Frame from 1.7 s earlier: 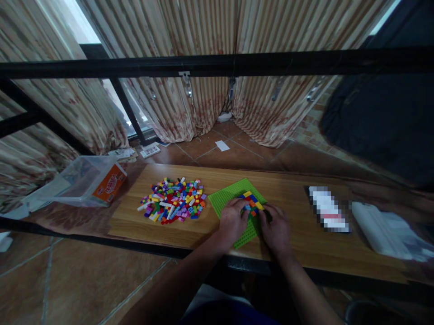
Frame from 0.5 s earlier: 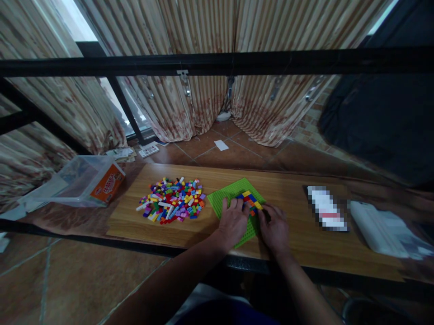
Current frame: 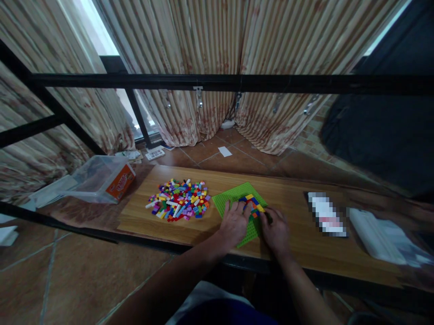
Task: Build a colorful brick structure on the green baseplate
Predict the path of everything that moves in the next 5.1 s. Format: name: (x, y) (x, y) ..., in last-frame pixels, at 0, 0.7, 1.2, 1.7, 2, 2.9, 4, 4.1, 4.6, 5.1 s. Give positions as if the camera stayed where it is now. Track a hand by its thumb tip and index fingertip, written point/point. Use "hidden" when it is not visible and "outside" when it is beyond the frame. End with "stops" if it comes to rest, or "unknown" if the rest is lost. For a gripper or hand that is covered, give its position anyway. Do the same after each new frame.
green baseplate with brick structure: (243, 212) (246, 214) (259, 224) (241, 220) (238, 220) (237, 215) stops
light blue brick: hidden (254, 209) (263, 215) (244, 211) stops
lime green brick: hidden hidden hidden hidden hidden (199, 203) (256, 205) (254, 205) (249, 207) (250, 208)
left hand: (246, 217)/(251, 205) (219, 234)/(223, 220) (218, 236)/(221, 221) (230, 247)/(229, 229) (231, 246)/(229, 229) (228, 244)/(231, 227) stops
right hand: (262, 213)/(261, 210) (266, 213)/(265, 210) (273, 212)/(270, 209) (248, 204)/(246, 200) (208, 196)/(204, 194) (200, 206)/(198, 199) (257, 207)/(258, 206) (256, 206)/(258, 206) (252, 203)/(253, 210) (252, 204)/(253, 212)

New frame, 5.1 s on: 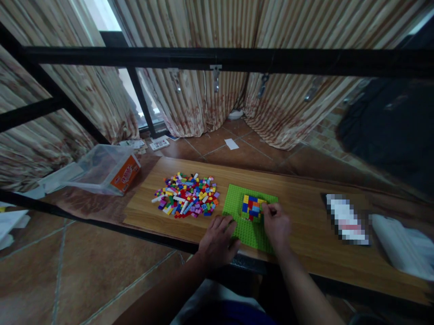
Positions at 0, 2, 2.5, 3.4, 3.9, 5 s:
light blue brick: hidden (201, 202) (271, 208) (266, 212) stops
right hand: (265, 203)/(265, 211) (203, 206)/(203, 206) (270, 211)/(271, 211) (267, 206)/(266, 211) (264, 206)/(265, 211) (264, 215)/(265, 211)

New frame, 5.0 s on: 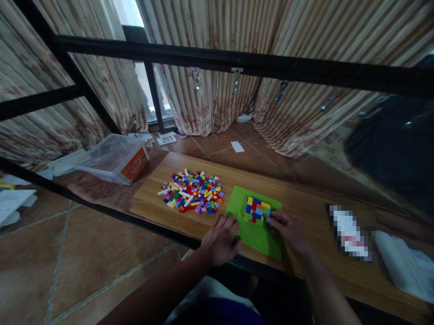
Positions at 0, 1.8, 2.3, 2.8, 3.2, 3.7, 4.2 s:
small purple brick: hidden (212, 201) (250, 223) (267, 217) stops
right hand: (268, 219)/(268, 216) (213, 203)/(209, 201) (251, 225)/(248, 221) (267, 218)/(266, 214) stops

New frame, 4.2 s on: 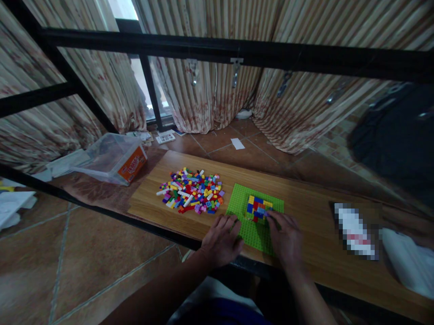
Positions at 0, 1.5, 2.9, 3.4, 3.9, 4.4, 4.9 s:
small pale blue brick: hidden hidden hidden hidden (219, 204) (252, 218) (268, 234)
right hand: (268, 217)/(265, 213) (267, 211)/(273, 213) (220, 213)/(215, 208) (210, 208)/(205, 208) (219, 206)/(215, 202) (252, 221)/(250, 213) (267, 236)/(266, 229)

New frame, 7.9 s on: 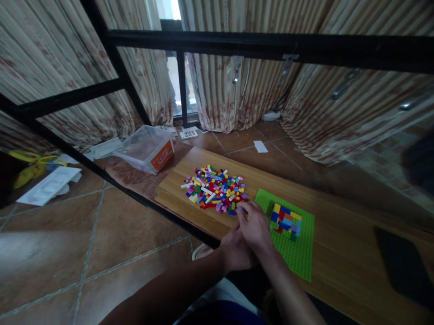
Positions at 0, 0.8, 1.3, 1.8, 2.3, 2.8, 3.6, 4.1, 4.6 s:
small red brick: hidden hidden (240, 198) (310, 254) (294, 230) (293, 229) (292, 228) (293, 231) hidden
right hand: (239, 209)/(234, 206) (210, 186)/(210, 182) (241, 199)/(237, 193) (309, 253)/(309, 250) (294, 232)/(293, 231) (294, 229)/(296, 232) (292, 229)/(295, 237) (320, 240)/(317, 247) (290, 230)/(286, 234)

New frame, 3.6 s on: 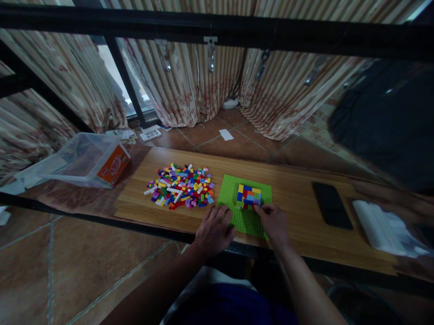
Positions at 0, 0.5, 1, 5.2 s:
right hand: (255, 205)/(259, 211) (274, 208)/(275, 214) (251, 207)/(251, 211) unknown

